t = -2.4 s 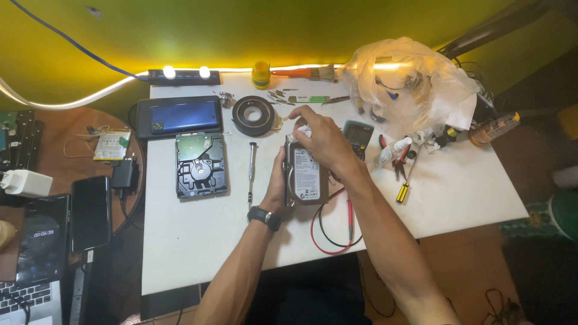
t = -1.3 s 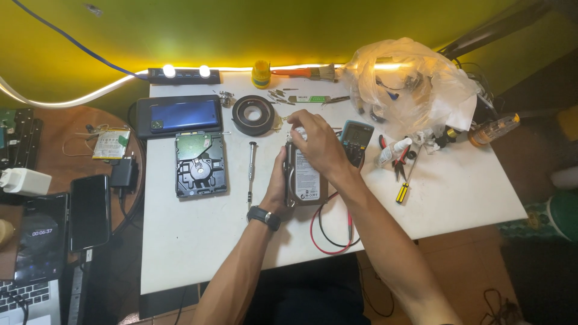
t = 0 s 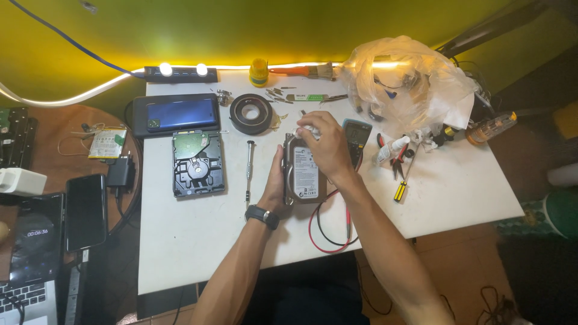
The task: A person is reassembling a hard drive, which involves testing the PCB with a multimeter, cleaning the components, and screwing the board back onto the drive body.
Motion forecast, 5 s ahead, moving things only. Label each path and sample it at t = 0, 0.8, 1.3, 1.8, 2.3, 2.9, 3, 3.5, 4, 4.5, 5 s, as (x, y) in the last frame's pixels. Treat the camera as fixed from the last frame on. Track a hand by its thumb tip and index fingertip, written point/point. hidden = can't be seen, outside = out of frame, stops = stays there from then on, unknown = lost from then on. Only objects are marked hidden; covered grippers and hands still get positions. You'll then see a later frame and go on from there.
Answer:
crumpled white tissue wad: (310, 132) (283, 175) (298, 139) (296, 184) (310, 135) (334, 139) (335, 140) (342, 139) (333, 137) (334, 154) (335, 170)
left hand: (288, 142)/(308, 146) (278, 145)/(308, 157) (283, 141)/(305, 147) (276, 142)/(303, 148) (283, 139)/(310, 147) (284, 140)/(308, 148) (289, 139)/(311, 145) (284, 139)/(312, 145) (286, 140)/(311, 147) (276, 145)/(292, 143) (275, 145)/(293, 144)
right hand: (301, 128)/(299, 122) (286, 176)/(281, 172) (294, 136)/(292, 132) (295, 178)/(292, 175) (309, 130)/(304, 128) (331, 137)/(326, 130) (330, 139)/(324, 131) (338, 138)/(335, 130) (328, 132)/(325, 128) (331, 152)/(328, 146) (333, 167)/(330, 162)

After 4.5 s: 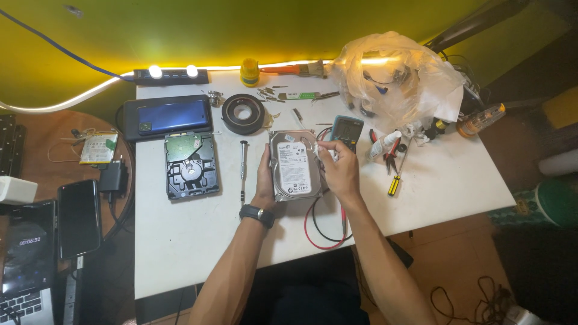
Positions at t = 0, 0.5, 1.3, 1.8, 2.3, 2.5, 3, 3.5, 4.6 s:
crumpled white tissue wad: (325, 152) (326, 167) (324, 164) (324, 154) (325, 157) (319, 159) (324, 173) (325, 143) (336, 168)
left hand: (268, 144)/(283, 142) (266, 144)/(285, 143) (271, 142)/(289, 143) (270, 142)/(288, 142) (270, 142)/(291, 142) (271, 142)/(291, 143) (264, 143)/(278, 143) (272, 142)/(291, 141) (256, 133)/(291, 144)
right hand: (323, 150)/(319, 144) (324, 165)/(322, 159) (317, 163)/(315, 152) (318, 151)/(324, 145) (319, 155)/(319, 150) (316, 155)/(313, 153) (321, 171)/(319, 169) (325, 139)/(323, 135) (335, 178)/(338, 164)

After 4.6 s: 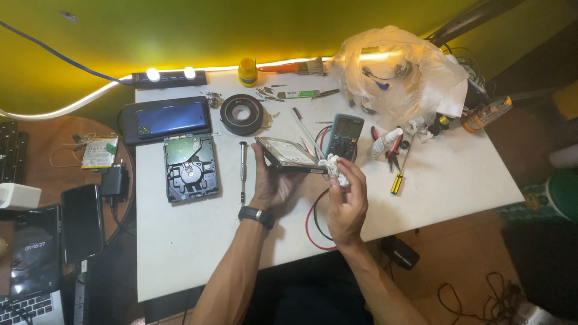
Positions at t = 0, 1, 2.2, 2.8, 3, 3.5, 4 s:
silver hard drive with white label: (291, 156) (299, 161) (291, 159) (292, 158) (298, 163) (291, 158) (277, 160)
crumpled white tissue wad: (335, 169) (314, 171) (283, 152) (294, 180) (297, 146) (287, 160) hidden
left hand: (254, 134)/(291, 144) (272, 147)/(298, 141) (286, 148)/(296, 141) (288, 148)/(301, 143) (296, 149)/(301, 138) (283, 148)/(297, 144) (263, 152)/(303, 143)
right hand: (335, 179)/(338, 164) (304, 186)/(315, 168) (298, 160)/(280, 156) (304, 182)/(289, 181) (303, 148)/(288, 144) (296, 165)/(282, 163) (286, 201)/(291, 172)

